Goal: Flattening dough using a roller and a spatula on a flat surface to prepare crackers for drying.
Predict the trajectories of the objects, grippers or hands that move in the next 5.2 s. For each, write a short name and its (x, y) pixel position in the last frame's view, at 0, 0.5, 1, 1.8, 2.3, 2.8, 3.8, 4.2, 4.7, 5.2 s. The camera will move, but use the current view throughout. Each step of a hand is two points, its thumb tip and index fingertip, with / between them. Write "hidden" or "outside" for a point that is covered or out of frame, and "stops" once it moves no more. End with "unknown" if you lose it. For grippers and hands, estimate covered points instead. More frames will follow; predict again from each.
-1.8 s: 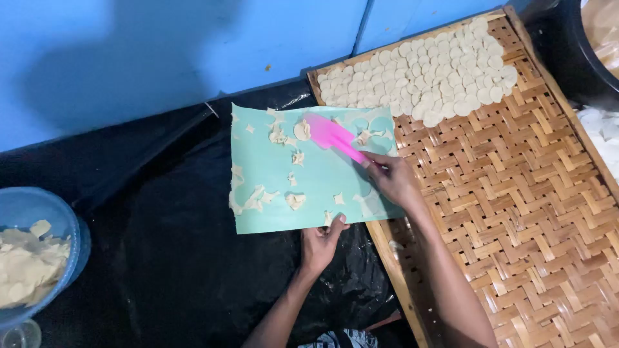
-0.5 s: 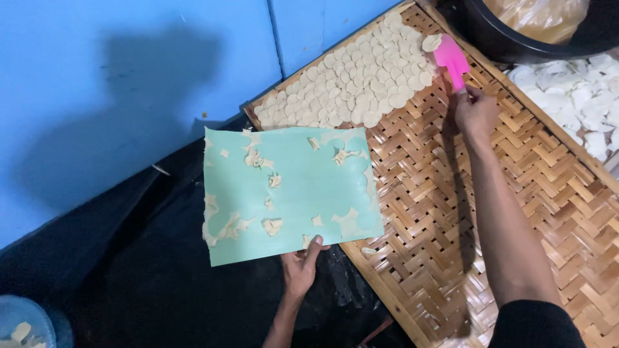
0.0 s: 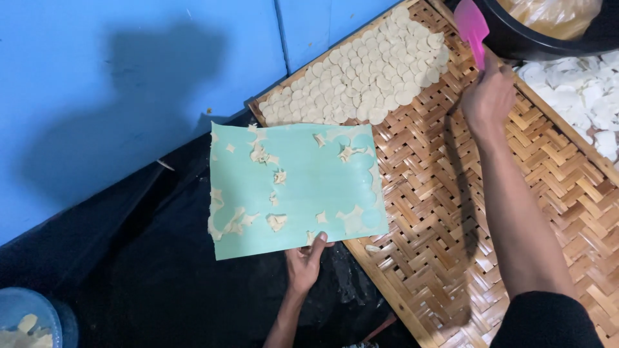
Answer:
green plastic sheet: (297, 187) (265, 215) (211, 259) (196, 236) (204, 248) (207, 244) (213, 244) (206, 254) (211, 252) (212, 254)
pink spatula: (476, 41) (388, 150) (309, 199) (296, 218) (300, 249) (275, 288) (227, 340) (252, 280) (145, 270) (147, 311)
clump of dough scraps: (346, 152) (323, 199) (233, 323) (195, 331) (195, 331) (216, 336) outside (204, 318) stops
left hand: (322, 235)/(318, 225) (270, 267)/(268, 253) (167, 295)/(172, 280) (133, 316)/(114, 308) outside outside/(167, 347) outside/(175, 347) outside (145, 302)/(139, 298) (152, 306)/(139, 317)
right hand: (488, 78)/(487, 48) (414, 187)/(414, 172) (345, 223)/(339, 208) (328, 240)/(328, 224) (342, 280)/(322, 254) (326, 315)/(304, 287) outside/(252, 340) (296, 325)/(282, 292) outside/(220, 326) (267, 341)/(230, 320)

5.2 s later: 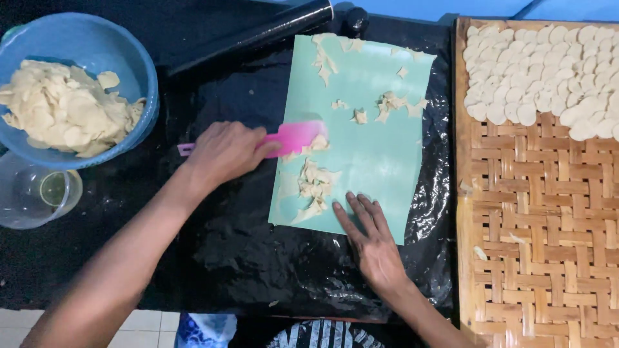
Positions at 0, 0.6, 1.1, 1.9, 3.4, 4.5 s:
green plastic sheet: (351, 137) (352, 133) (354, 138) (350, 149) stops
pink spatula: (266, 144) (304, 217) (299, 157) (352, 106) (315, 145) (319, 131)
clump of dough scraps: (314, 186) (330, 202) (362, 211) (362, 211) (362, 211) (370, 203)
left hand: (275, 143)/(255, 145) (301, 232)/(286, 238) (287, 181)/(281, 183) (340, 109)/(334, 113) (317, 134)/(299, 144) (315, 140)/(300, 141)
right hand: (351, 239)/(337, 201) (340, 235)/(365, 209) (375, 244)/(379, 213) (390, 251)/(380, 228) (385, 253)/(378, 229) (400, 174)/(395, 165)

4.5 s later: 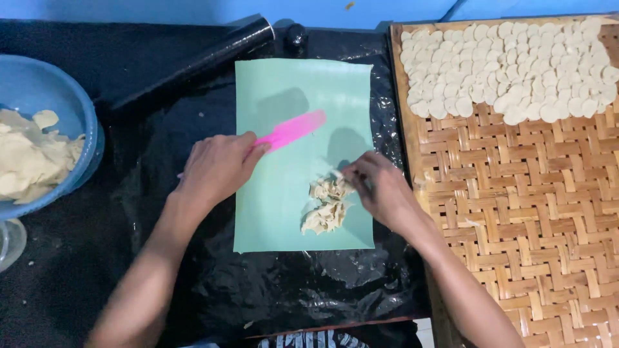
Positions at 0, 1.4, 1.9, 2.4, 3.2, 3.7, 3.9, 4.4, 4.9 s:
green plastic sheet: (304, 155) (287, 139) (305, 145) (295, 147) (292, 184) (289, 180) stops
pink spatula: (268, 142) (349, 201) (357, 150) (429, 136) (418, 149) stops
black rolling pin: (191, 69) (191, 69) (191, 69) (191, 61) (184, 100) (183, 108) (209, 133) (260, 148) (287, 203)
clump of dough scraps: (326, 205) (311, 193) (317, 200) (317, 200) (321, 230) (317, 230) (308, 226) (286, 204) (267, 176)
left hand: (266, 152)/(252, 155) (245, 239)/(223, 224) (254, 243)/(245, 230) (180, 90)/(164, 47) (197, 146)/(164, 131) (204, 117)/(177, 114) (226, 158)/(204, 154) (242, 191)/(223, 159) (275, 222)/(274, 191)
right hand: (354, 172)/(348, 164) (385, 233)/(382, 214) (373, 164)/(378, 164) (425, 152)/(436, 141) (335, 230)/(344, 213) (337, 205)/(346, 198) (333, 227)/(339, 215) (324, 222)/(316, 202) (327, 196)/(333, 160)

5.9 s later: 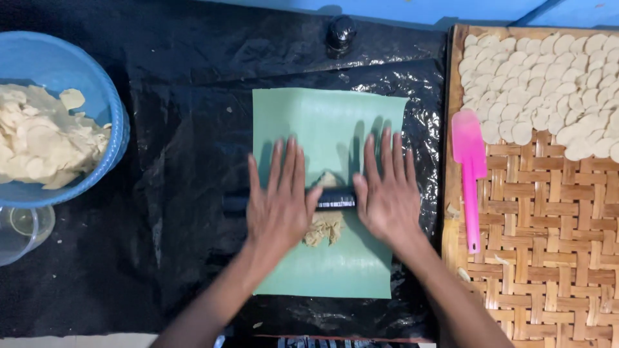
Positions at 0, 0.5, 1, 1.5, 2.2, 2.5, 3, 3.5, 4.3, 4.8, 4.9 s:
black rolling pin: (321, 200) (322, 152) (322, 153) (326, 172) (325, 170) (334, 137) (332, 134) (326, 195) (322, 170) (322, 183) (323, 182)
left hand: (321, 189)/(297, 149) (316, 105)/(301, 74) (320, 171)/(310, 138) (329, 170)/(305, 127) (331, 152)/(306, 109) (335, 78)/(300, 30) (321, 153)/(318, 120) (318, 209)/(309, 170) (322, 156)/(297, 113) (324, 187)/(297, 144) (324, 187)/(297, 143)
right hand: (358, 173)/(375, 135) (373, 83)/(397, 53) (380, 136)/(386, 123) (363, 157)/(378, 119) (362, 139)/(379, 101) (384, 69)/(408, 34) (397, 83)/(391, 73) (362, 187)/(377, 150) (352, 140)/(366, 102) (351, 171)/(374, 131) (352, 168)/(375, 128)

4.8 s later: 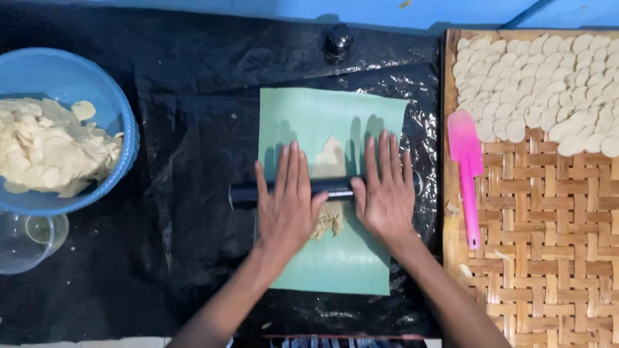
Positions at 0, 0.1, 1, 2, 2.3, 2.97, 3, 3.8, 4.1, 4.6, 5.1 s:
black rolling pin: (325, 190) (326, 189) (322, 157) (327, 189) (325, 184) (323, 174) (323, 178) (331, 180) (332, 209) (338, 206) (342, 217)
left hand: (327, 194)/(300, 153) (327, 194)/(300, 152) (319, 178)/(309, 148) (329, 187)/(309, 148) (325, 167)/(303, 125) (324, 143)/(295, 103) (323, 151)/(296, 110) (331, 164)/(308, 125) (331, 231)/(315, 192) (322, 220)/(321, 187) (323, 239)/(318, 204)
right hand: (353, 177)/(374, 138) (354, 174)/(375, 135) (355, 223)/(371, 191) (355, 163)/(361, 128) (354, 145)/(371, 107) (353, 122)/(373, 86) (352, 128)/(372, 93) (359, 147)/(380, 112) (362, 214)/(385, 178) (349, 273)/(360, 232) (359, 249)/(363, 229)

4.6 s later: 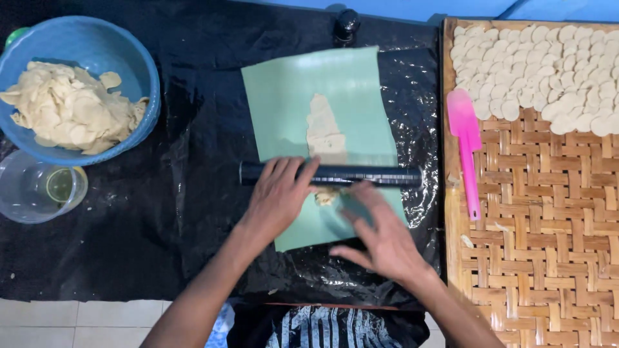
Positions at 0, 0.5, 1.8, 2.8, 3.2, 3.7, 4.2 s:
pink spatula: (466, 148) (466, 148) (466, 148) (411, 138) (378, 120) (389, 146) (470, 123)
black rolling pin: (330, 176) (332, 186) (327, 217) (304, 227) (308, 228) (306, 227) (308, 158)
left hand: (313, 189)/(314, 157) (314, 207)/(310, 172) (311, 243)/(303, 217) (285, 244)/(285, 214) (286, 243)/(287, 213) (286, 244)/(285, 214) (290, 177)/(287, 145)
right hand: (338, 240)/(349, 200) (348, 219)/(352, 199) (435, 190)/(442, 174) (422, 154)/(427, 146) (386, 129)/(387, 125) (407, 157)/(398, 144) (484, 145)/(485, 139)

